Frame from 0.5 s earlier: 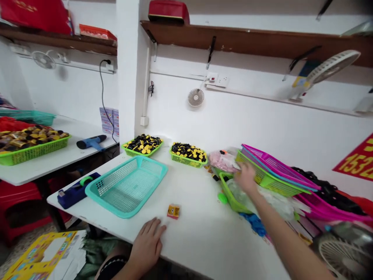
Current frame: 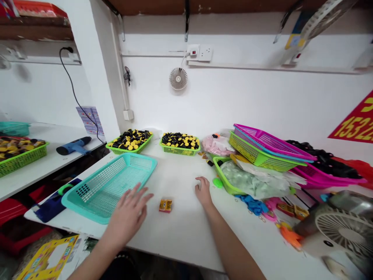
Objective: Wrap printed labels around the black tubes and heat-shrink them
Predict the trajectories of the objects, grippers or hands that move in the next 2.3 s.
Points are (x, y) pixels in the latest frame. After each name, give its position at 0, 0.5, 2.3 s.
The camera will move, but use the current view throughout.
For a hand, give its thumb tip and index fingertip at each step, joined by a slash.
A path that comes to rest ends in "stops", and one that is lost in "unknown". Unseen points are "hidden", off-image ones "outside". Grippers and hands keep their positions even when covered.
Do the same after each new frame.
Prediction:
small stack of yellow printed labels: (166, 205) (166, 205) (150, 221)
left hand: (143, 208)/(150, 197) (138, 205)/(140, 191) (149, 218)/(159, 211)
right hand: (199, 186)/(196, 179) (194, 188)/(190, 185) (186, 152)/(185, 153)

